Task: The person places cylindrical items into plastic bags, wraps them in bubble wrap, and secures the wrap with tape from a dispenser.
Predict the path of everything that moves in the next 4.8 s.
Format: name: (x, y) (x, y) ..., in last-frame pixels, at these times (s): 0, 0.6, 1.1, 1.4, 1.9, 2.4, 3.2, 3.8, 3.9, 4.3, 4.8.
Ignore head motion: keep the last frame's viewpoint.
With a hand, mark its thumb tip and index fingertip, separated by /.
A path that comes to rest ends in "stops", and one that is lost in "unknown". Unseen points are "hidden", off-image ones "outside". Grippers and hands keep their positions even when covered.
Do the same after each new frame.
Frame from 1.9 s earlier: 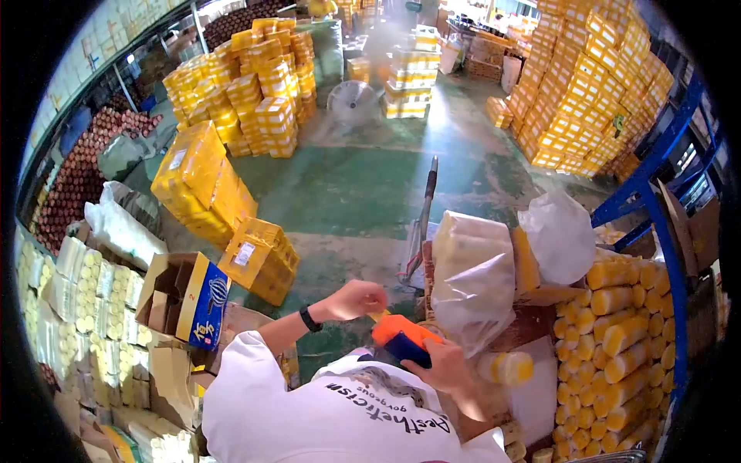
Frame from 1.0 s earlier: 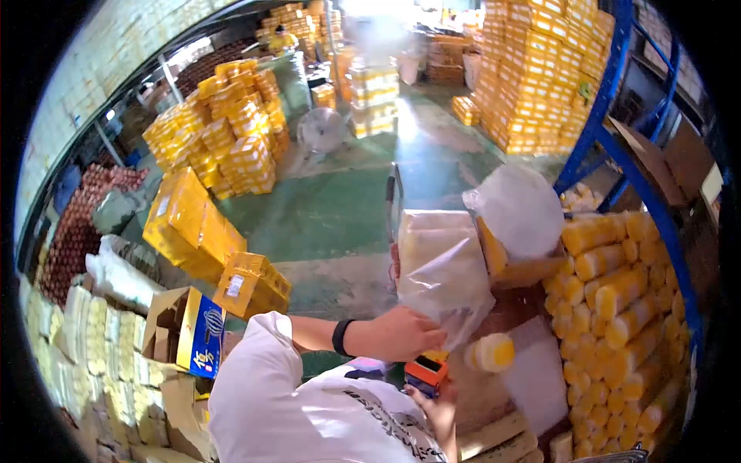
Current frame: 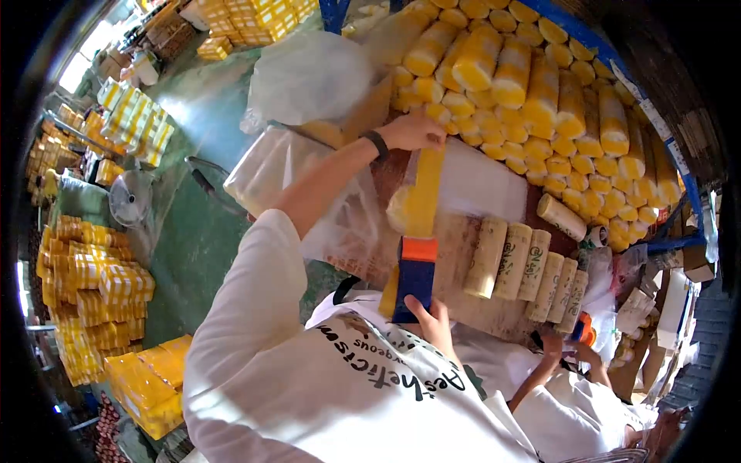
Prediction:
orange and blue tape dispenser with yellow tape: (413, 278) (396, 274) (400, 262) (428, 255) (432, 226) (408, 240) (392, 247) (404, 237) (406, 233) (397, 243) (452, 251)
bubble-wrapped cylinder with yellow tape: (408, 210) (408, 210) (412, 212) (421, 213) (398, 206) (369, 232) (363, 246) (357, 241) (357, 239) (356, 241) (381, 247)
left hand: (441, 150)/(438, 145) (426, 183)/(427, 181) (401, 210)/(437, 211) (411, 217)/(442, 207) (392, 217)/(416, 192) (377, 249)/(378, 214) (358, 258)/(359, 226) (401, 253)/(400, 218) (402, 249)/(403, 219) (390, 256)/(389, 221) (372, 261)/(369, 227)
right hand: (410, 299)/(405, 297) (393, 286)/(388, 287) (397, 272)/(399, 272) (425, 263)/(430, 266) (434, 235)/(443, 229) (408, 245)/(416, 236) (389, 255)/(403, 243) (396, 238)/(400, 228) (403, 244)/(406, 226) (398, 247)/(405, 244) (459, 258)/(467, 256)

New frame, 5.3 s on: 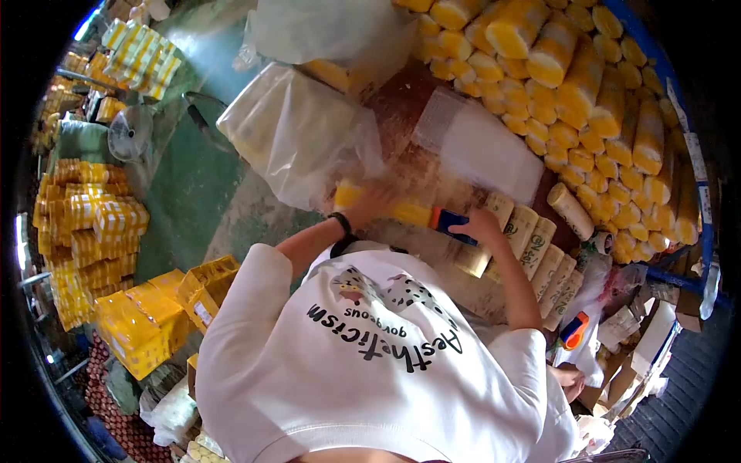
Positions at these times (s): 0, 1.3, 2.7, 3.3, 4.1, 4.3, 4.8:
orange and blue tape dispenser with yellow tape: (455, 225) (410, 216) (415, 197) (407, 189) (430, 201) (437, 199) (441, 194)
left hand: (386, 219)/(397, 194) (369, 228)/(375, 179) (369, 212)/(382, 194) (394, 230)/(372, 179) (388, 214)/(379, 180) (391, 216)/(382, 183) (387, 222)/(386, 186)
right hand: (453, 232)/(475, 229) (421, 233)/(428, 205) (426, 198)/(440, 186) (415, 184)/(434, 174) (444, 202)/(459, 192) (450, 204)/(465, 194) (445, 202)/(449, 184)

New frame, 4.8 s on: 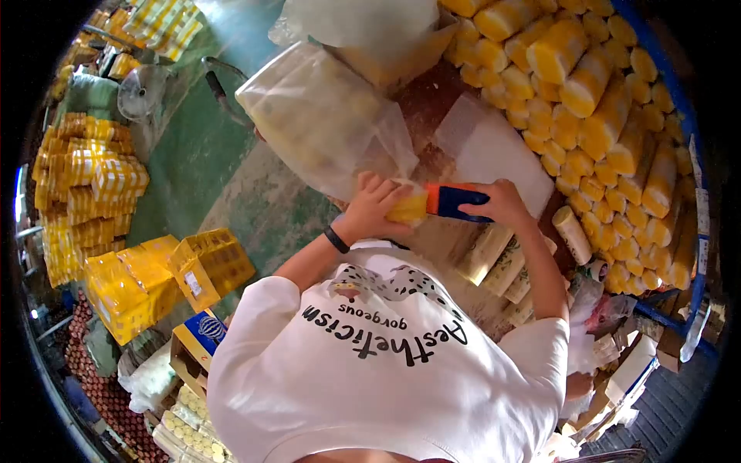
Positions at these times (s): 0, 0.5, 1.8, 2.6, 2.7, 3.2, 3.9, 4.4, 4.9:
orange and blue tape dispenser with yellow tape: (459, 203) (463, 198) (499, 242) (507, 256) (498, 245) (466, 231) (422, 254) (467, 251) (463, 250)
bubble-wrapped cylinder with yellow tape: (403, 204) (397, 201) (403, 196) (363, 155) (377, 163) (420, 215) (426, 214) stops
left hand: (404, 222)/(409, 188) (400, 226)/(405, 181) (354, 238)/(360, 204) (332, 173)/(326, 164) (347, 182)/(340, 169) (399, 211)/(403, 190) (384, 209)/(386, 212) (372, 197)/(374, 193) (396, 209)/(401, 183)
right hand: (463, 212)/(467, 194) (464, 201)/(472, 193) (521, 251)/(506, 255) (525, 266)/(514, 260) (518, 253)/(509, 245) (488, 240)/(480, 228) (434, 265)/(443, 253) (474, 254)/(483, 250) (466, 252)/(479, 244)

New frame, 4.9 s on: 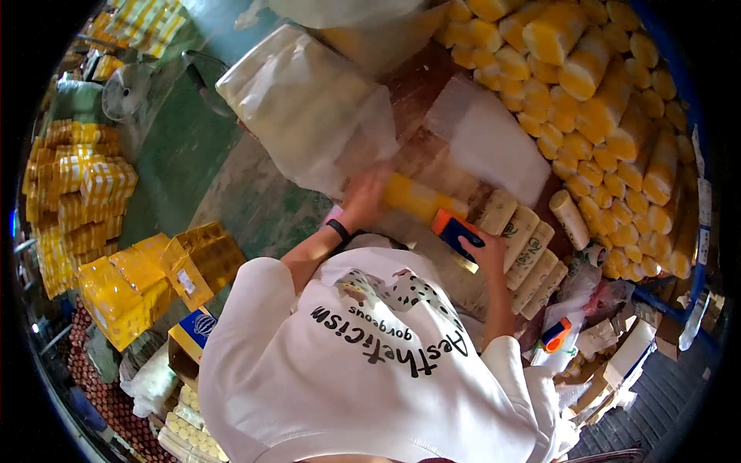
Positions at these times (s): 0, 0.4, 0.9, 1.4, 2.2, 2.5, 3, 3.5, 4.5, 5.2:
orange and blue tape dispenser with yellow tape: (459, 237) (486, 242) (507, 247) (453, 220) (404, 204) (422, 218) (476, 238) (471, 223) (464, 200) (464, 200)
bubble-wrapped cylinder with yellow tape: (419, 198) (425, 201) (436, 216) (372, 185) (388, 214) (385, 208) (380, 188) (426, 207) (409, 174) (564, 163)
left hand: (387, 197)/(392, 169) (412, 205)/(433, 187) (415, 224)/(429, 188) (379, 206)/(395, 176) (383, 221)/(396, 167) (387, 226)/(401, 174) (361, 202)/(374, 152) (394, 206)/(399, 171) (373, 140)/(376, 132) (490, 160)/(497, 157)
right hand: (462, 240)/(476, 230) (493, 247)/(500, 242) (519, 252)/(524, 243) (459, 224)/(466, 222) (418, 213)/(423, 200) (436, 229)/(437, 211) (487, 243)/(490, 239) (427, 216)/(434, 213) (407, 191)/(412, 169) (581, 173)/(578, 163)

